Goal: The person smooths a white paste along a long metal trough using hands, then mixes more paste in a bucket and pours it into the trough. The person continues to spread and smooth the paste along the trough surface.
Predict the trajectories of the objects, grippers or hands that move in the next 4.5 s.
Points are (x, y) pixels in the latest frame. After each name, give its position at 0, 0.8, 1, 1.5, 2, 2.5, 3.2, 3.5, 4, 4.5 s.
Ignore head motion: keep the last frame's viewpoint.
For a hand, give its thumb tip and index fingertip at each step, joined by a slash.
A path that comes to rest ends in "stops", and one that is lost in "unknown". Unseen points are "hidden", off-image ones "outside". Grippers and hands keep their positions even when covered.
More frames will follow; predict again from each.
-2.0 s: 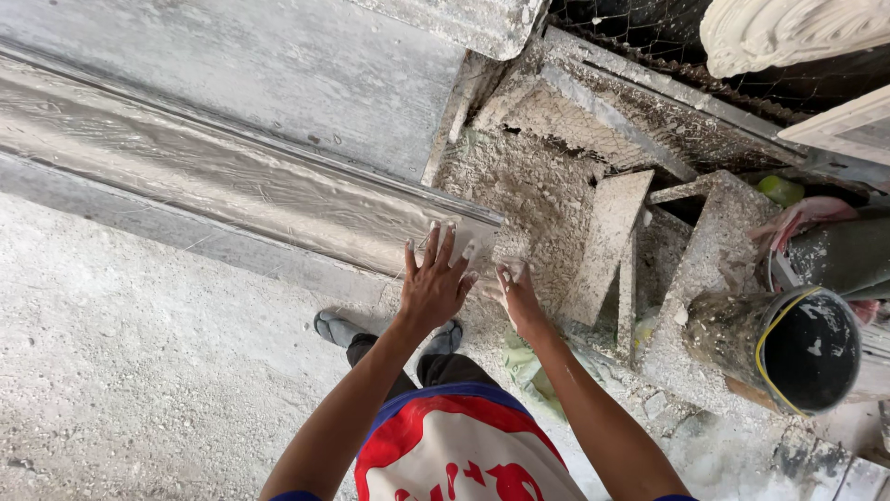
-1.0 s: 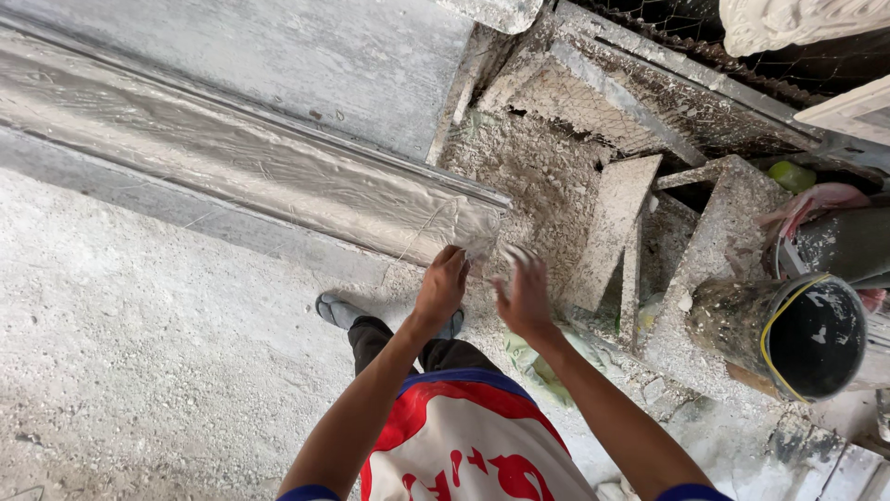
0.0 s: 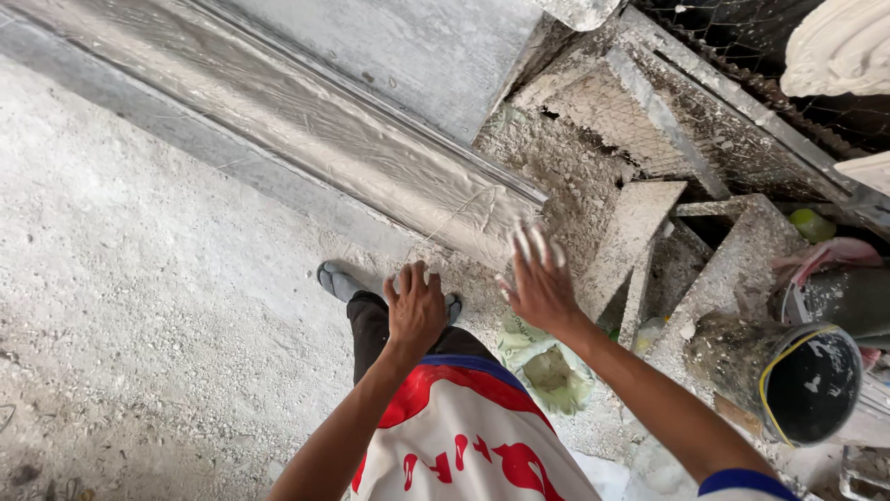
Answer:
left hand: (439, 294)/(433, 270) (447, 263)/(460, 257) (418, 246)/(432, 242) (420, 260)/(426, 238) (367, 227)/(356, 213) (227, 172)/(208, 153) (106, 107)/(82, 84) (53, 73)/(27, 47) outside outside
right hand: (501, 277)/(519, 233) (475, 253)/(473, 216) (481, 254)/(474, 215) (471, 260)/(468, 216) (370, 206)/(358, 164) (237, 140)/(213, 102) (109, 77)/(84, 41) (52, 47)/(24, 6) outside outside

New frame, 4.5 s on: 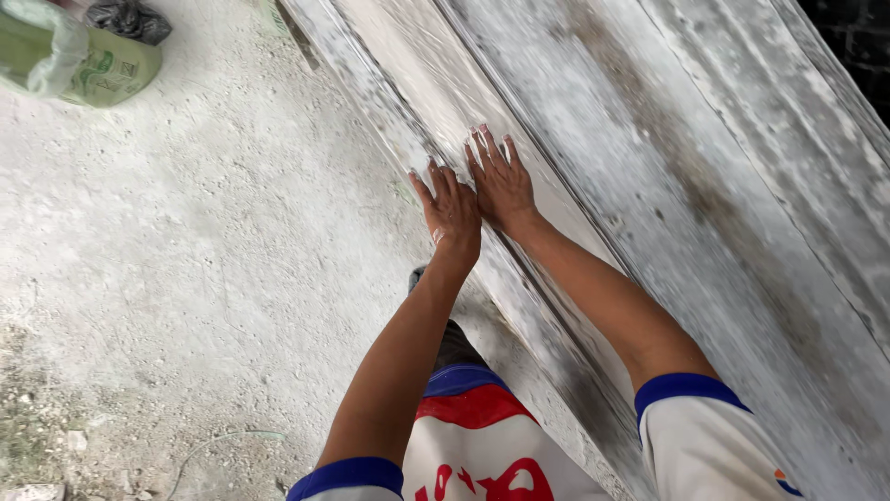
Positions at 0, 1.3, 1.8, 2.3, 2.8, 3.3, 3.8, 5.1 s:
left hand: (463, 221)/(454, 190) outside outside outside (324, 46)/(316, 14) (441, 261)/(446, 242) (427, 469)/(428, 459) outside
right hand: (469, 185)/(470, 146) outside outside outside (463, 139)/(495, 118) (574, 300)/(607, 281) (682, 433)/(710, 414) outside

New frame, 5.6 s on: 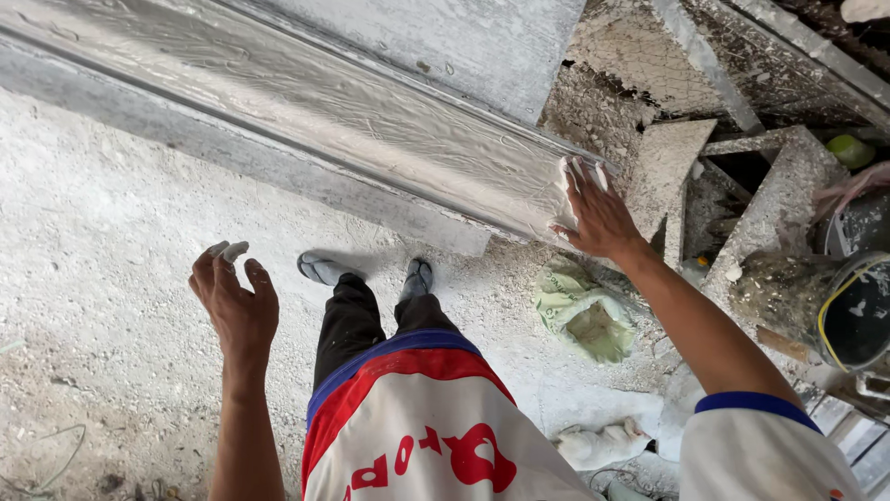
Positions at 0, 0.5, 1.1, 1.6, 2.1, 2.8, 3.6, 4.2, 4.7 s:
left hand: (251, 266)/(244, 245) (235, 269)/(222, 248) (192, 264)/(176, 245) (94, 264)/(70, 246) outside outside outside outside outside
right hand: (554, 226)/(572, 167) (541, 225)/(543, 167) (392, 175)/(378, 121) (187, 108)/(151, 43) (47, 14)/outside outside outside outside outside

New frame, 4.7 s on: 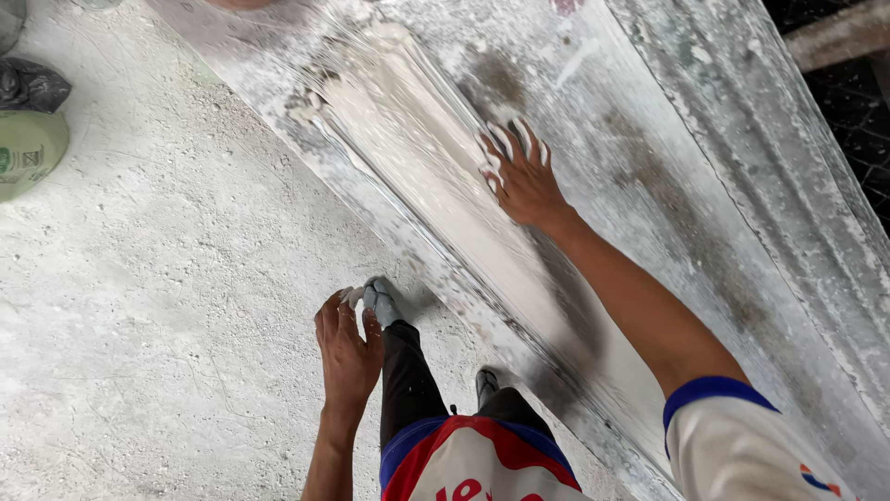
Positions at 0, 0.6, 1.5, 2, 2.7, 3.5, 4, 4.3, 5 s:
left hand: (369, 313)/(357, 291) outside/(593, 485) outside outside outside outside outside outside outside
right hand: (484, 174)/(480, 134) (664, 365)/(669, 331) outside outside outside outside outside outside outside

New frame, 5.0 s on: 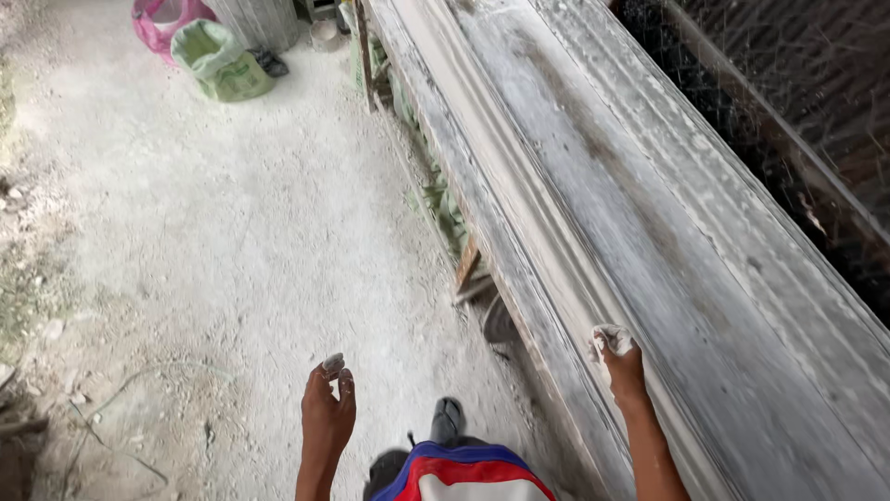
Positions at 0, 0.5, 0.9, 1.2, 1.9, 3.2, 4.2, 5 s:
short piece of green string: hidden hidden hidden hidden outside (541, 108) (374, 54) (391, 28)
left hand: (348, 371)/(339, 357) (359, 222)/(357, 210) (460, 114)/(464, 103) (524, 124)/(532, 112) (543, 140)/(552, 126) (491, 115)/(495, 90) (374, 57)/(376, 56) (393, 25)/(395, 28)
right hand: (597, 332)/(596, 329) (515, 227)/(518, 224) (636, 205)/(646, 197) outside outside (533, 135)/(543, 118) (395, 89)/(398, 82) (384, 65)/(406, 57)

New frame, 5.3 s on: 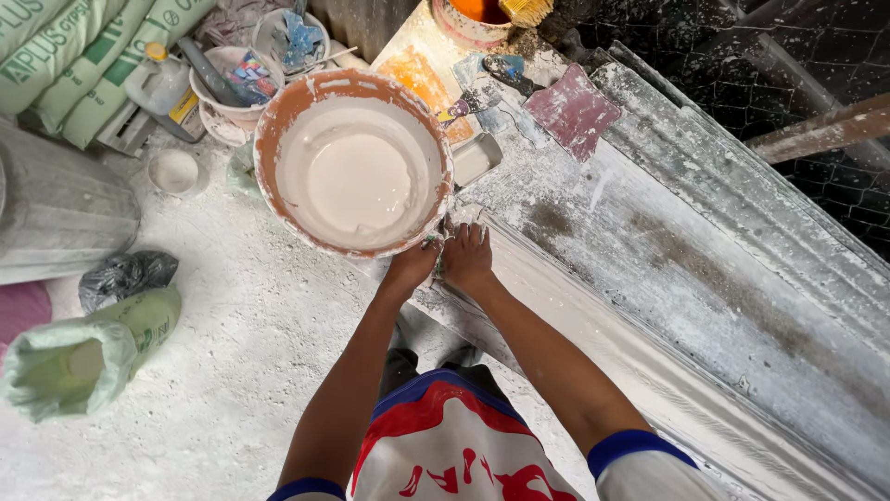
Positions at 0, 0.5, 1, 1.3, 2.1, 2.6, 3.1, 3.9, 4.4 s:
short piece of green string: (435, 245) (440, 255) (446, 259) (449, 258) (429, 252) (426, 252) (426, 252) hidden hidden
left hand: (438, 244)/(435, 231) (430, 243)/(426, 235) (435, 254)/(425, 246) (431, 254)/(421, 244) (462, 298)/(462, 274) (465, 295)/(460, 275) (500, 307)/(493, 279) (466, 285)/(460, 261) (475, 287)/(468, 256)
right hand: (445, 269)/(454, 245) (449, 261)/(455, 251) (490, 270)/(494, 262) (475, 271)/(483, 268) (471, 268)/(477, 264) (512, 311)/(518, 306) (542, 326)/(546, 306) (474, 248)/(483, 246) (473, 242)/(485, 243)

